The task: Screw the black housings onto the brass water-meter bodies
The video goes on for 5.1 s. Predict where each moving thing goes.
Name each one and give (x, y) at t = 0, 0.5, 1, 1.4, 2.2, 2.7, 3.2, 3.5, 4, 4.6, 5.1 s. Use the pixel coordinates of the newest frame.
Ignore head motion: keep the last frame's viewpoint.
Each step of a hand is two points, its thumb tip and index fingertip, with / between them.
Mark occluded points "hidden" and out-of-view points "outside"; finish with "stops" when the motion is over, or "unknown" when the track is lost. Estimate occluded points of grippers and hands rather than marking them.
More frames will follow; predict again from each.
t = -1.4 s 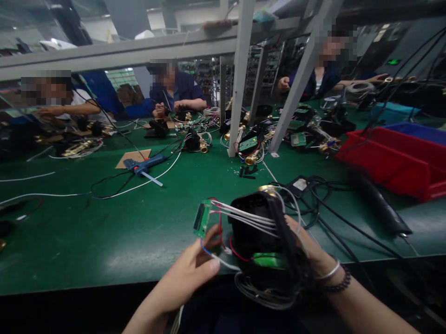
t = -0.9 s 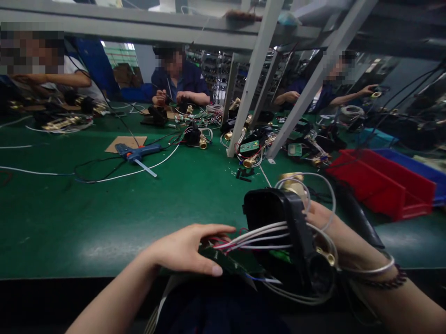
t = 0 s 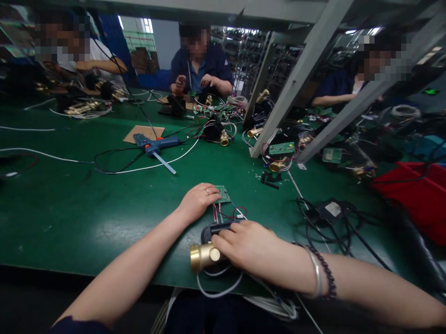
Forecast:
brass water meter with black housing and wired circuit board: (222, 247) (230, 239) (230, 240) (232, 244) (233, 243) (231, 241) (232, 241) (233, 242) (231, 241) (231, 241) (225, 239)
left hand: (215, 199)/(223, 199) (193, 219)/(206, 199) (226, 268)/(212, 226) (227, 267)/(214, 227) (222, 269)/(213, 226) (226, 264)/(210, 224) (224, 266)/(212, 227) (226, 265)/(210, 225) (224, 264)/(210, 226) (224, 264)/(209, 226) (222, 248)/(209, 215)
right hand: (223, 249)/(221, 248) (258, 256)/(249, 249) (240, 269)/(228, 264) (237, 275)/(225, 271) (241, 291)/(227, 282) (244, 271)/(227, 261) (240, 269)/(223, 267) (246, 284)/(230, 282) (250, 279)/(233, 276) (246, 288)/(233, 289) (286, 228)/(277, 226)

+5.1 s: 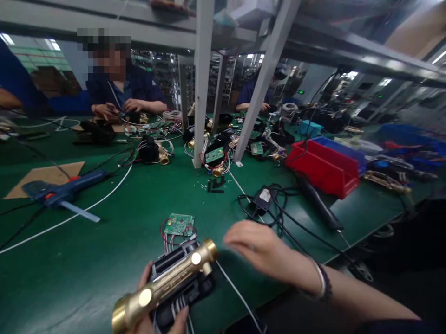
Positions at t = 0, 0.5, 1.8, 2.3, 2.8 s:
brass water meter with black housing and wired circuit board: (174, 283) (180, 275) (183, 270) stops
small black plastic cable clamp: hidden (215, 198) (181, 296) (186, 291) (187, 290)
left hand: (174, 297)/(149, 263) (177, 296)/(152, 261) (182, 309)/(164, 305) (177, 331)/(186, 297) outside/(185, 296)
right hand: (225, 242)/(219, 242) (219, 202)/(213, 198) (199, 293)/(190, 292) (216, 209)/(209, 209) (205, 188)/(206, 190)

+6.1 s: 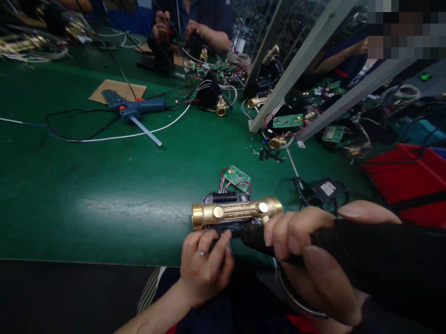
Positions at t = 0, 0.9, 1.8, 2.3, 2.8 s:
black electric screwdriver: (362, 255) (433, 228) (401, 244) (398, 258) (409, 260)
left hand: (223, 245)/(229, 233) (189, 174)/(191, 177) (232, 134)/(227, 139) (228, 234)/(222, 231) (227, 234)/(226, 228)
right hand: (307, 243)/(339, 214) (409, 225)/(410, 198) (383, 237)/(380, 217) (377, 254)/(373, 224) (400, 255)/(397, 210)

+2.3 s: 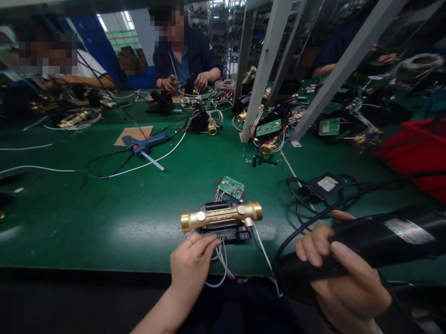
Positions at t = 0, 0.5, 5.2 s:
brass water meter with black housing and wired circuit board: (222, 219) (222, 219) (22, 238)
black electric screwdriver: (369, 245) (363, 241) (424, 239)
left hand: (217, 238)/(216, 238) (217, 239)/(219, 235) (203, 269)/(213, 256)
right hand: (335, 240)/(336, 213) (306, 230)/(312, 195) (291, 217)/(273, 208)

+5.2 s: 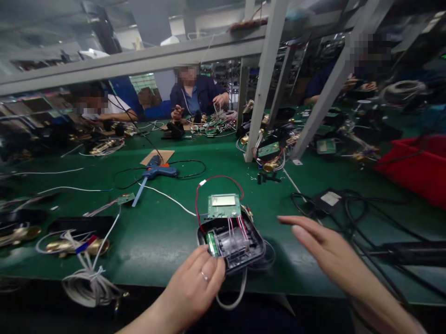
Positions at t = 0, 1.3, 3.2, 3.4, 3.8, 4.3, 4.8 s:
brass water meter with black housing and wired circuit board: (231, 245) (230, 238) (354, 240) (276, 277) (234, 276) (237, 275) (218, 249)
left hand: (218, 275)/(226, 264) (227, 233)/(229, 222) (212, 222)/(220, 223) (209, 205)/(221, 209) (214, 208)/(227, 210) (213, 207)/(227, 209) (201, 215)/(216, 201)
right hand: (294, 226)/(279, 221) (258, 212)/(249, 207) unknown

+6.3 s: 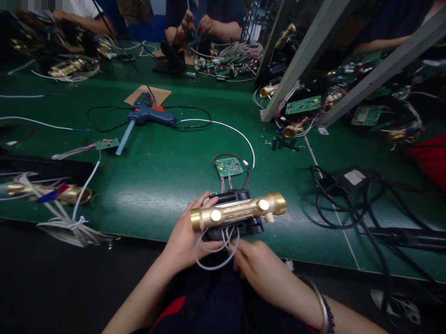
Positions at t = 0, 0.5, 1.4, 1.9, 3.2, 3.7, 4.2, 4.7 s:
small black plastic cable clamp: hidden hidden hidden hidden (273, 237) (245, 233) (228, 226) (229, 229)
left hand: (222, 240)/(220, 201) (229, 235)/(217, 198) (230, 236)/(215, 199) (222, 226)/(210, 195) (235, 233)/(212, 201) (233, 234)/(214, 226) (229, 234)/(219, 232) (231, 235)/(219, 233)
right hand: (232, 246)/(230, 261) (248, 249)/(231, 240) (244, 255)/(229, 251) (299, 167)/(284, 167) (274, 246)/(266, 226) (254, 232)/(246, 226) (231, 241)/(222, 233) (244, 250)/(227, 240)

